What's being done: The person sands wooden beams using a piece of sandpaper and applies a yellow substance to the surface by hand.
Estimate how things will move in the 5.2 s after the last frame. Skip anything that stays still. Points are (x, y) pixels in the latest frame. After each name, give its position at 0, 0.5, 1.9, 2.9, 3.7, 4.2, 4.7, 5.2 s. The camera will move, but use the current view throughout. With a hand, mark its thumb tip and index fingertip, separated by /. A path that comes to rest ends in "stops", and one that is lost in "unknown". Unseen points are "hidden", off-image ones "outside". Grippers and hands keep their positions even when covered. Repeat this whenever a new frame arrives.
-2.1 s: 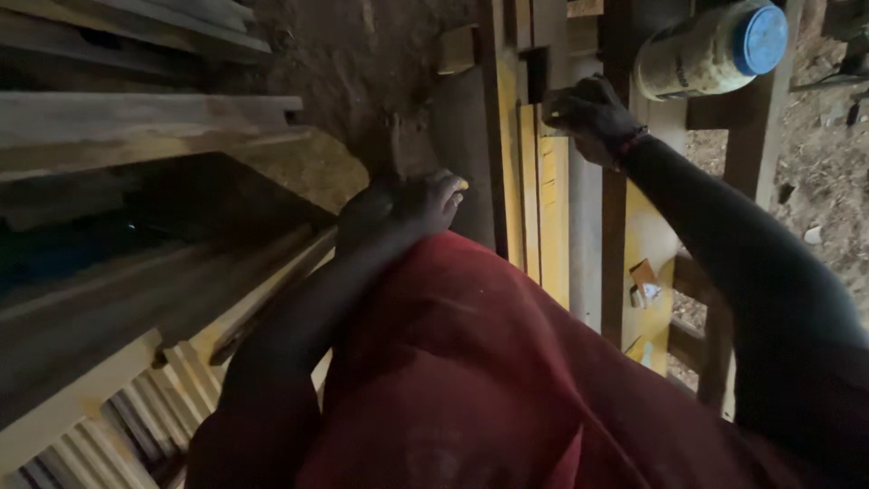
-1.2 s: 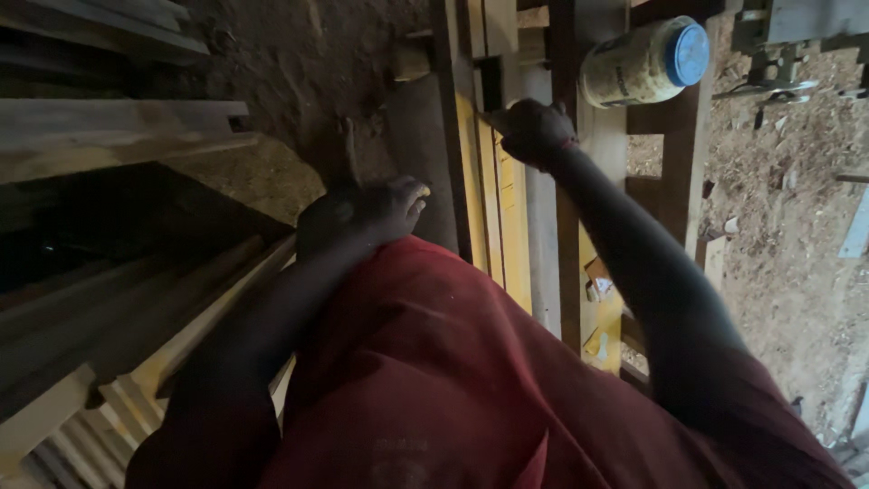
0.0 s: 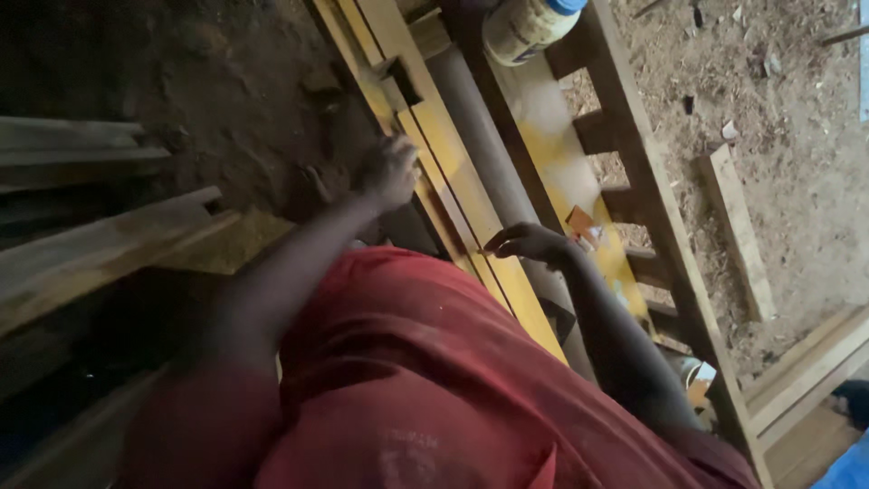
orange-brown sandpaper piece with pale back: (481, 251) (508, 243) (565, 259) (497, 195) (496, 152) (472, 129) (444, 94) (427, 80)
small lump of yellow putty: (414, 162) hidden hidden (386, 191) (378, 189) (368, 177) (364, 156) (352, 138)
left hand: (415, 168)/(414, 147) (446, 215)/(446, 152) (490, 275)/(503, 271) (387, 200)/(388, 189) (380, 199)/(380, 187) (373, 185)/(375, 176) (365, 165)/(364, 152) (353, 148)/(355, 138)
right hand: (499, 251)/(490, 251) (532, 233)/(504, 223) (587, 256)/(567, 244) (507, 202)/(492, 190) (493, 162)/(485, 149) (487, 135)/(470, 124) (467, 106)/(456, 96) (455, 95)/(443, 83)

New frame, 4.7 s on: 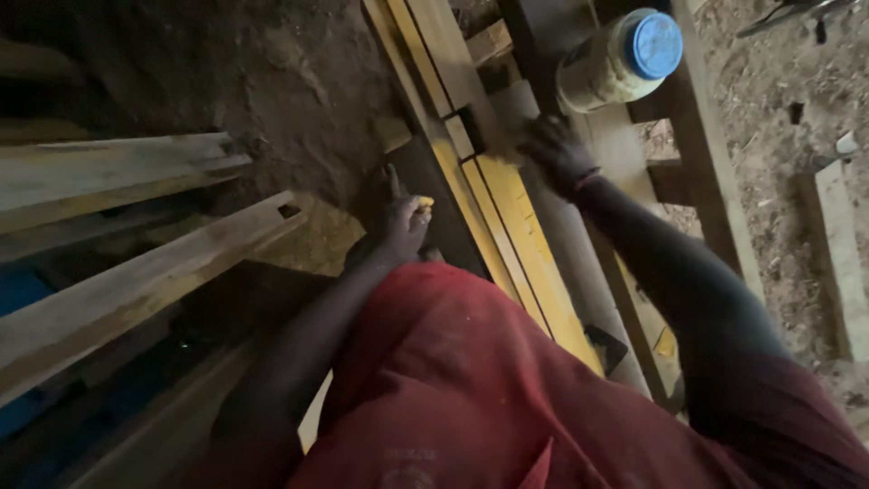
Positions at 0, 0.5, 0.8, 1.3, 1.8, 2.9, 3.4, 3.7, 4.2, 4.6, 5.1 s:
orange-brown sandpaper piece with pale back: (508, 145) (491, 130) (502, 124) (530, 160) (542, 137) (515, 203) (542, 263) (592, 292) (537, 175) (504, 83) (492, 76)
small lump of yellow putty: (424, 204) (413, 184) (415, 178) (417, 196) (422, 201) (425, 199) (438, 205) (442, 213) (446, 214) (418, 166) (387, 103)
left hand: (424, 212)/(424, 200) (414, 194)/(416, 185) (416, 185)/(418, 175) (412, 199)/(418, 189) (417, 210)/(423, 198) (420, 207)/(425, 197) (438, 212)/(442, 205) (442, 222)/(447, 212) (447, 222)/(449, 213) (421, 168)/(424, 160) (384, 112)/(390, 102)
right hand: (530, 158)/(519, 148) (519, 146)/(507, 133) (524, 139)/(513, 126) (527, 162)/(519, 151) (534, 147)/(525, 130) (525, 213)/(515, 206) (555, 280)/(538, 266) (582, 298)/(581, 286) (542, 192)/(542, 173) (504, 105)/(500, 95) (490, 101)/(491, 89)

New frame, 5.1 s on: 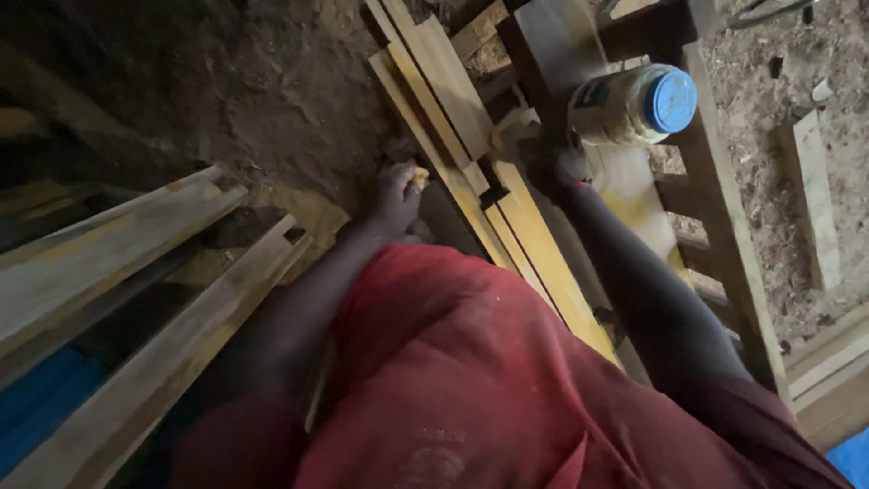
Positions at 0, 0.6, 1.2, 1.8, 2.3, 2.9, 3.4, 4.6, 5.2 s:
orange-brown sandpaper piece with pale back: (513, 130) (545, 182) (487, 142) (509, 173) (569, 247) (591, 309) (607, 357) (593, 415) (626, 379)
small lump of yellow putty: (418, 177) (435, 189) (424, 200) (443, 197) (465, 186) (490, 204) (509, 217) hidden (555, 284)
left hand: (416, 185)/(421, 175) (437, 197)/(439, 190) (425, 207)/(419, 197) (437, 203)/(441, 190) (457, 195)/(465, 179) (486, 161)/(491, 152) (505, 217)/(518, 197) (570, 290)/(564, 272) (562, 290)/(547, 286)
right hand: (514, 156)/(512, 141) (534, 190)/(531, 177) (495, 144)/(483, 139) (522, 188)/(525, 184) (573, 257)/(567, 244) (591, 318)/(592, 306) (619, 358)/(619, 347) (613, 428)/(604, 414) (643, 389)/(635, 375)

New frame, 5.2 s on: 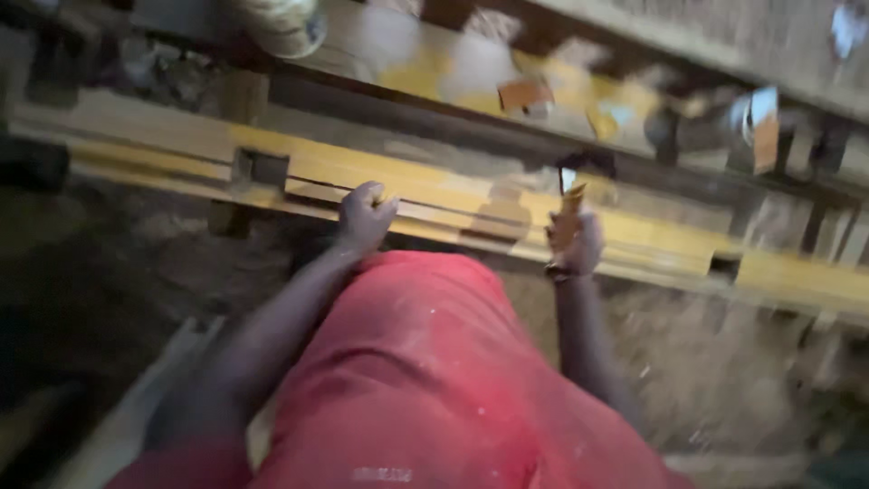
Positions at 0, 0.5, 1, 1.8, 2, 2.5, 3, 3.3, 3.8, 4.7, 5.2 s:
orange-brown sandpaper piece with pale back: (568, 217) (355, 126) (150, 134) (134, 134) (141, 128) (92, 135) (96, 92) (49, 108) (57, 149) (214, 176) (266, 208)
small lump of yellow putty: (379, 200) (262, 219) (219, 210) (166, 213) (180, 217) (165, 214) (153, 231) (162, 231) (172, 224) (208, 230) (224, 217)
left hand: (391, 199)/(373, 207) (276, 219)/(272, 223) (212, 208)/(219, 209) (167, 209)/(173, 212) (179, 216)/(183, 217) (175, 215)/(175, 213) (160, 230)/(162, 232) (163, 229)/(168, 232) (178, 222)/(181, 225) (207, 231)/(214, 228) (235, 221)/(232, 216)
right hand: (588, 212)/(576, 205) (369, 126)/(360, 122) (171, 135)/(146, 130) (148, 137)/(133, 140) (158, 129)/(145, 137) (102, 131)/(97, 130) (116, 94)/(102, 110) (59, 111)/(48, 117) (63, 156)/(73, 143) (206, 173)/(226, 172) (262, 186)/(247, 197)

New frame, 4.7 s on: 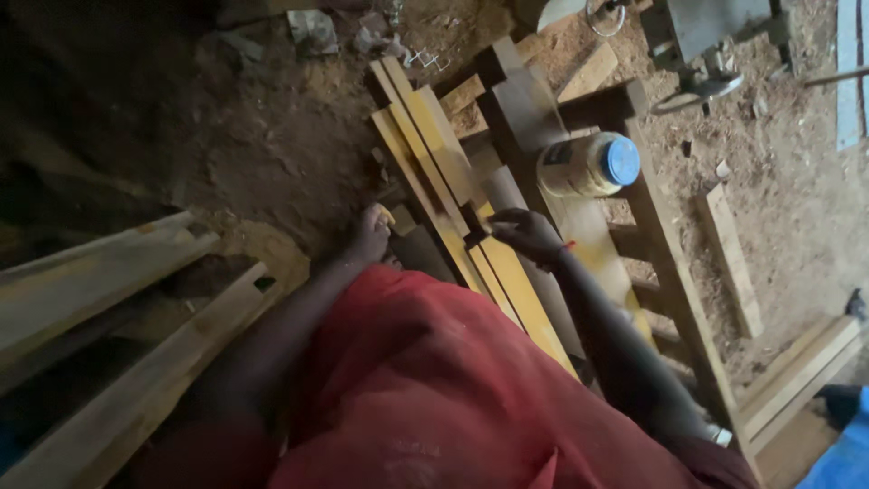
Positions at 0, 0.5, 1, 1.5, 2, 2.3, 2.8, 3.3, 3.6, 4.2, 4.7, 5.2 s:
orange-brown sandpaper piece with pale back: (486, 224) (499, 272) (457, 108) (440, 78) (438, 71) (436, 65) (423, 72) (425, 83) (451, 111) (499, 203) (471, 194) (446, 146)
small lump of yellow putty: (386, 216) (428, 231) (407, 182) (349, 142) (346, 138) (344, 136) (341, 132) (351, 130) (370, 100) hidden hidden hidden
left hand: (384, 215)/(391, 219) (433, 241)/(433, 235) (407, 186)/(403, 191) (353, 138)/(352, 151) (349, 139)/(344, 150) (342, 135)/(334, 147) (350, 129)/(341, 140) (357, 126)/(348, 135) (367, 108)/(373, 104) (442, 108)/(447, 111) (380, 43)/(372, 38) (291, 121)/(285, 119)
right hand: (494, 223)/(488, 225) (516, 262)/(490, 252) (468, 126)/(453, 110) (460, 94)/(439, 84) (448, 77)/(428, 67) (442, 65)/(426, 57) (430, 83)/(416, 75) (433, 104)/(423, 101) (453, 140)/(445, 134) (491, 203)/(501, 194) (485, 210)/(482, 202) (463, 156)/(450, 145)

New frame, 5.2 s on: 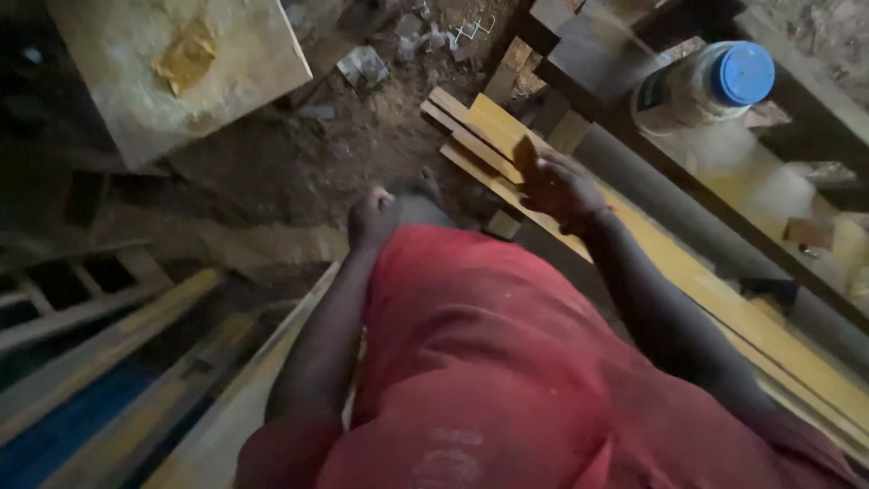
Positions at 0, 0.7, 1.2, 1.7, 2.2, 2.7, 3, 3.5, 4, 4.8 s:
orange-brown sandpaper piece with pale back: (527, 160) (454, 130) (443, 115) (421, 108) (421, 88) (454, 113) (476, 132) (375, 111) (426, 104) (381, 87)
small lump of yellow putty: hidden (389, 118) (386, 109) (376, 92) (378, 81) (377, 83) (374, 82) (385, 59) (388, 53) (375, 41)
left hand: (386, 192)/(381, 191) (394, 119)/(384, 124) (391, 106)/(380, 112) (383, 91)/(371, 96) (382, 80)/(371, 89) (381, 80)/(369, 87) (381, 78)/(371, 86) (380, 62)/(385, 65) (385, 60)/(390, 58) (375, 46)/(381, 47)
right hand: (548, 165)/(531, 156) (444, 140)/(466, 132) (424, 126)/(451, 117) (403, 114)/(431, 103) (398, 104)/(425, 94) (430, 127)/(453, 115) (463, 128)/(478, 142) (391, 107)/(396, 123) (415, 109)/(438, 106) (387, 79)/(393, 113)

